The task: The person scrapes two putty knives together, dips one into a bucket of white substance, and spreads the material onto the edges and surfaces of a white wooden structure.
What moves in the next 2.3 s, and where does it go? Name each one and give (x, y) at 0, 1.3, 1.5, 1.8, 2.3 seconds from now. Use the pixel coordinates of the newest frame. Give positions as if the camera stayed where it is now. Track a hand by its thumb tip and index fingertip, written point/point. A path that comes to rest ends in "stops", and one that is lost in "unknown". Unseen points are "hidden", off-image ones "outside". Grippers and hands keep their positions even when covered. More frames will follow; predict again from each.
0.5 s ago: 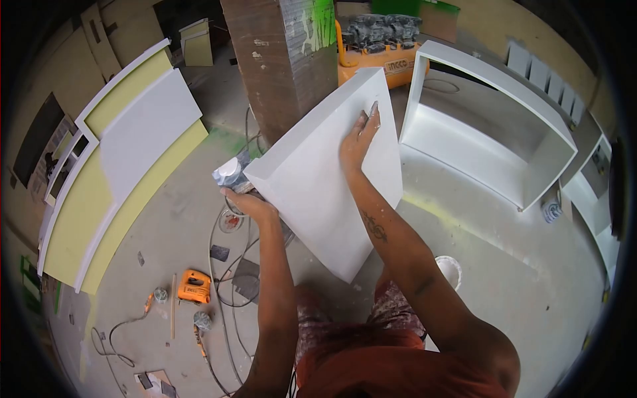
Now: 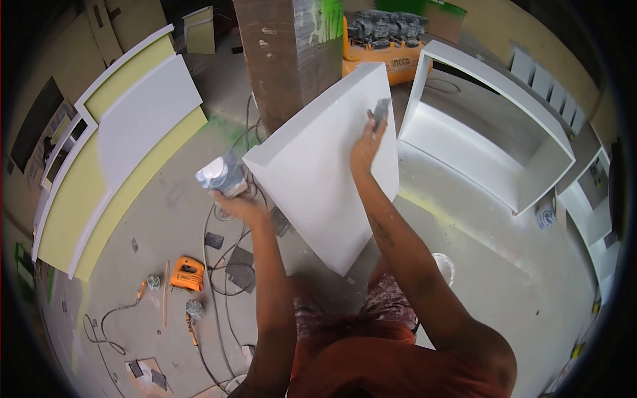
wide metal putty knife with white filler: (222, 175) (304, 325) (286, 328) (288, 321) (309, 329)
small metal putty knife: (380, 111) (340, 147) (287, 170) (300, 214) (354, 175)
left hand: (212, 193)/(217, 177) (276, 324)/(289, 312) (260, 327)/(271, 315) (263, 321)/(273, 309) (273, 325)/(289, 309)
right hand: (372, 122)/(382, 114) (340, 173)/(340, 145) (307, 193)/(294, 161) (324, 225)/(299, 202) (366, 197)/(350, 174)

